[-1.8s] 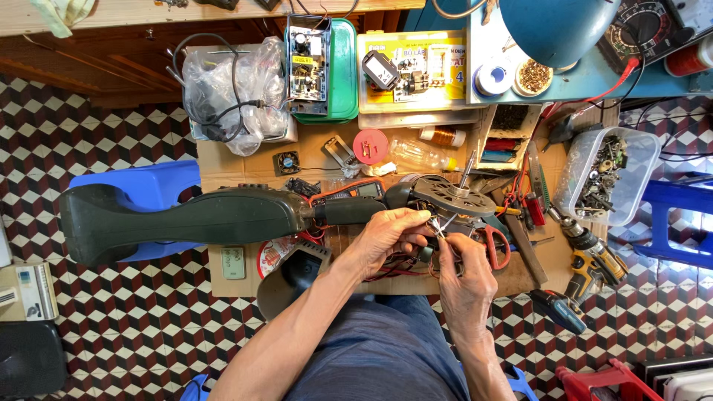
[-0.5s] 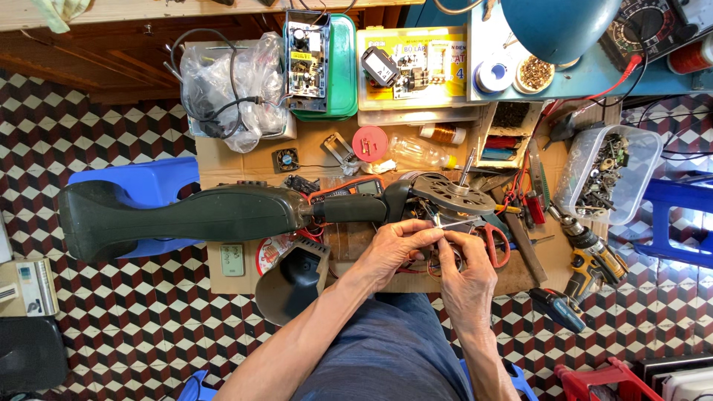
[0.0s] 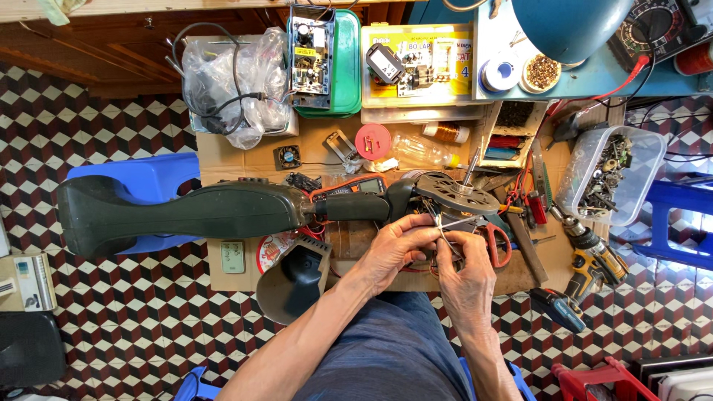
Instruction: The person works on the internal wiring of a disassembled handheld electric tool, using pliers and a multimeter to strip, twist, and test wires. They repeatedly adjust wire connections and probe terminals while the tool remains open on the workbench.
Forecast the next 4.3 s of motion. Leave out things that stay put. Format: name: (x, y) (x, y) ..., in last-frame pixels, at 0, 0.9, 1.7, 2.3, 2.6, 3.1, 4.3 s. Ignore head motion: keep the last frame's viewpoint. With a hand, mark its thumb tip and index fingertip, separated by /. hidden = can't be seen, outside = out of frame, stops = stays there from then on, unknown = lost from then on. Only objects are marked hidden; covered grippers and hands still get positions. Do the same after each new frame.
white zip tie: (449, 224) (441, 224) (451, 221) (440, 221) (438, 222) (427, 219) (427, 222)
bundle of white, yellow and black motor wires: (439, 227) (438, 226) (436, 227) (435, 230) (431, 231) (429, 236) (426, 237)
left hand: (430, 232)/(436, 222) (427, 223)/(435, 219) (438, 229)/(439, 230) (420, 217)/(428, 231) (420, 222)/(427, 229) (426, 226)/(428, 223) (425, 232)/(425, 229)
right hand: (441, 243)/(449, 236) (443, 241)/(448, 233) (443, 243)/(447, 237) (439, 247)/(444, 240) (435, 249)/(437, 241) (439, 228)/(435, 208) (431, 230)/(438, 230)

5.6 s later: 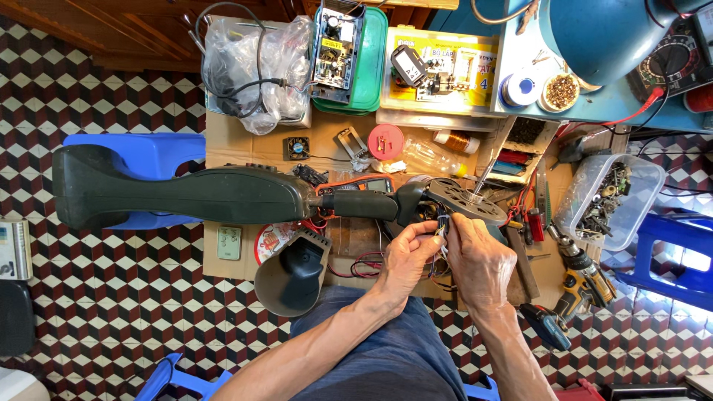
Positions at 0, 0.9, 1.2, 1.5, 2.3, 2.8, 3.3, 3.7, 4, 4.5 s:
dark green fan stand with exposed motor: (276, 196) (278, 198) (277, 195) (276, 195) (290, 194) (301, 193) stops
left hand: (438, 239)/(440, 228) (439, 242)/(437, 219) (438, 241)/(434, 231) (434, 237)/(434, 224) (435, 224)/(440, 225) (432, 219)/(443, 227) (433, 212)/(434, 218) (432, 209)/(435, 211) (439, 226)/(433, 207) (433, 225)/(431, 210)
right hand: (451, 225)/(455, 215) (450, 228)/(455, 220) (452, 228)/(457, 221) (458, 232)/(462, 228) (443, 238)/(444, 231) (444, 239)/(447, 234) (448, 242)/(449, 237) (448, 241)/(450, 237) (446, 242)/(450, 238) (443, 242)/(450, 240)

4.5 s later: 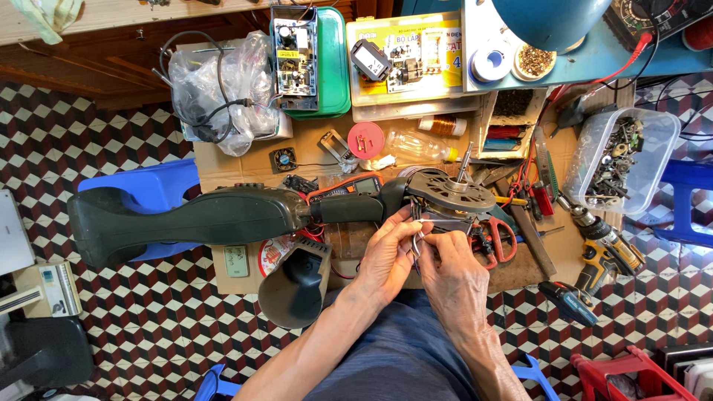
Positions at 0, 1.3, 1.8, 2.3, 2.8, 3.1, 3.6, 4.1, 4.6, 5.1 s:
left hand: (414, 226)/(413, 209) (410, 231)/(419, 219) (411, 224)/(420, 223) (408, 225)/(420, 221) (409, 223)/(420, 220) (409, 222)/(420, 220) (409, 222)/(421, 220) (421, 220)/(424, 224) (421, 219)/(423, 225) (416, 213)/(427, 221)
right hand: (421, 244)/(429, 241) (425, 248)/(433, 245) (427, 250)/(432, 248) (434, 227)/(431, 218) (433, 226)/(443, 220) (439, 227)/(437, 229) (436, 219)/(433, 220) (440, 218)/(436, 223) (444, 217)/(446, 222) (449, 220)/(450, 226)

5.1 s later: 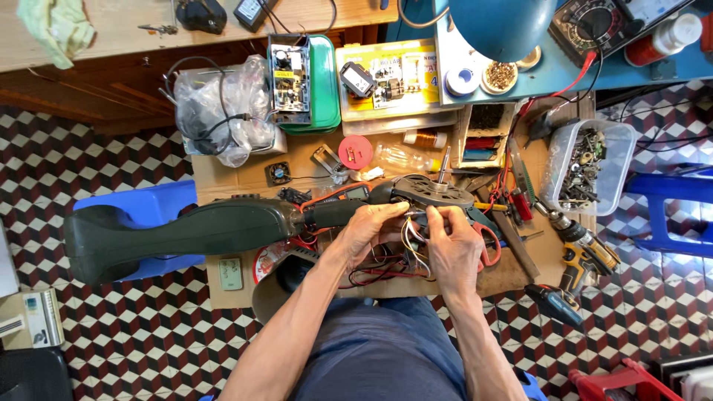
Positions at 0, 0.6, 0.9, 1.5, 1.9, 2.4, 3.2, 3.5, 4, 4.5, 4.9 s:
dark green fan stand with exposed motor: (264, 222) (264, 219) (266, 219) (267, 216) (266, 216) (253, 214) (253, 215) (256, 217) (249, 223) (258, 215) (258, 215)
red-handled scissors: (486, 239) (486, 239) (486, 239) (486, 239) (478, 227) (495, 279) (433, 261) (431, 259) (424, 259) (522, 313) (504, 256)
white zip tie: (416, 213) (401, 212) (401, 204) (405, 200) (429, 203) (419, 207) (416, 216) (419, 220) (426, 230) hidden hidden
bundle of white, yellow and black motor wires: (412, 239) (405, 244) (411, 246) (412, 237) (421, 237) (413, 236) (410, 243) (409, 249) (415, 238) (422, 227) (422, 227)
left hand: (402, 208)/(412, 216) (404, 212)/(409, 219) (403, 213)/(409, 218) (403, 208)/(409, 213) (412, 206)/(415, 211) (400, 213)/(411, 213) (399, 223)/(410, 221) (400, 233)/(407, 230) (429, 228)/(424, 223) (504, 278)/(507, 280) (502, 233)/(498, 218)
right hand: (432, 212)/(434, 219) (407, 225)/(405, 215) (410, 200)/(402, 176) (416, 207)/(412, 184) (471, 251)/(491, 233) (484, 300)/(489, 295) (411, 292)/(446, 273) (417, 288)/(449, 275) (417, 286)/(444, 272) (507, 314)/(521, 331) (502, 276)/(523, 275)

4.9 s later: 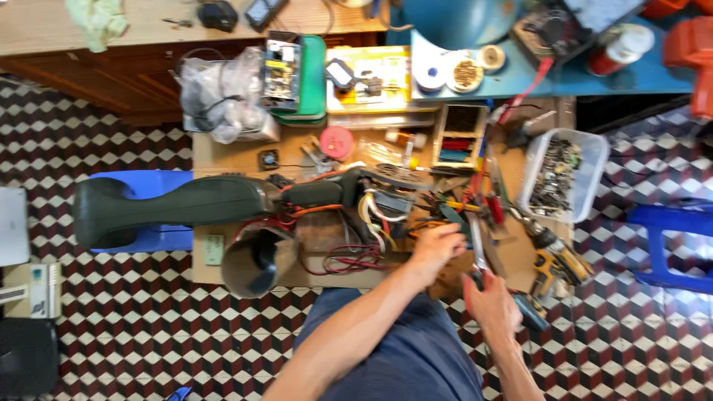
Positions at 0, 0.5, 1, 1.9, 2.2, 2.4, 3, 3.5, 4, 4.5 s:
red-handled scissors: (479, 267) (463, 233) (479, 246) stops
white zip tie: hidden hidden hidden hidden hidden hidden (362, 73) (475, 245) (378, 237) (419, 232)
left hand: (464, 234)/(463, 222) (346, 242)/(349, 236) (318, 144)/(317, 146) outside outside outside (320, 73)/(333, 75) (362, 228)/(363, 211) (383, 254)/(378, 233) (385, 248)/(386, 242)
right hand: (466, 278)/(490, 281) (439, 244)/(444, 237) (400, 227)/(418, 208) (343, 143)/(362, 110) (356, 167)/(368, 138) (360, 170)/(372, 142) (384, 108)/(380, 90) (462, 243)/(456, 235) (384, 248)/(385, 238) (415, 242)/(413, 235)

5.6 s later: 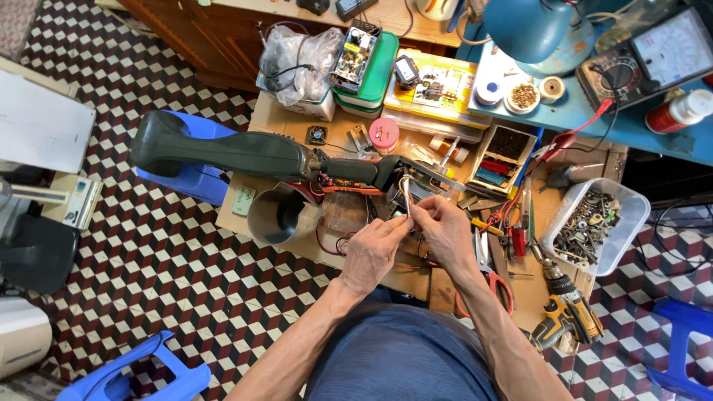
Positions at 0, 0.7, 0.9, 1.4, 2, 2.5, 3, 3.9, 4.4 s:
white zip tie: (408, 203) (410, 208) (409, 212) (411, 207) (414, 215) (439, 214) (448, 210) (427, 224) (421, 221)
bundle of white, yellow and black motor wires: (407, 197) (409, 198) (408, 198) (410, 196) (412, 196) (420, 194) (427, 195) (404, 196) (405, 197)
left hand: (397, 237)/(409, 218) (400, 233)/(407, 217) (401, 230)/(401, 214) (398, 235)/(409, 212) (400, 244)/(406, 220) (389, 254)/(382, 237) (405, 250)/(396, 236) (407, 202)/(412, 208) (411, 203)/(411, 207)
right hand: (413, 206)/(416, 209) (418, 216)/(418, 220) (415, 215)/(418, 222) (416, 211)/(419, 203) (415, 213)/(416, 207) (416, 211)/(419, 208) (421, 212)/(423, 210) (414, 218)/(419, 209) (457, 224)/(456, 213)

